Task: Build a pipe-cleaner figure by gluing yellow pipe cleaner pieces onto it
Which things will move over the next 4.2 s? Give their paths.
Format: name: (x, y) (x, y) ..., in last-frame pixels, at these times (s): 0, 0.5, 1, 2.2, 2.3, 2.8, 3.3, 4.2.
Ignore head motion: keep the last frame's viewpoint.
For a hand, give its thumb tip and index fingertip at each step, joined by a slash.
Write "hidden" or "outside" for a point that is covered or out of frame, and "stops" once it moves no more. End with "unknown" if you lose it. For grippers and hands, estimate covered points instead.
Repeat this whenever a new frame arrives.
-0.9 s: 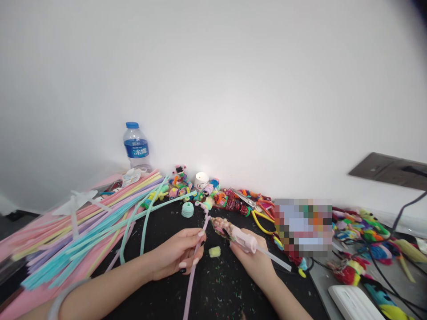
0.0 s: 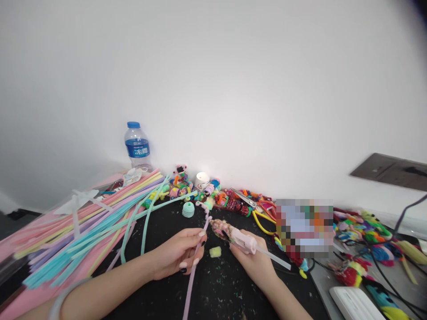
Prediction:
pale pink pipe cleaner: (193, 267) (193, 267) (193, 267) (189, 267) (189, 267) (188, 268) (187, 269) (180, 287)
pink hot glue gun: (239, 237) (239, 237) (240, 234) (239, 238) (239, 238) (239, 239) (241, 228) (229, 234)
left hand: (206, 234)/(205, 243) (207, 232)/(205, 243) (207, 234)/(204, 242) (206, 232)/(205, 242) (206, 232)/(205, 241) (207, 232)/(205, 241) (207, 234)/(204, 244) (209, 261)/(202, 278)
right hand: (232, 243)/(237, 249) (232, 243)/(237, 249) (235, 241)/(237, 246) (232, 245)/(233, 248) (232, 245)/(233, 249) (233, 247)/(234, 252) (240, 235)/(237, 228) (228, 248)/(217, 257)

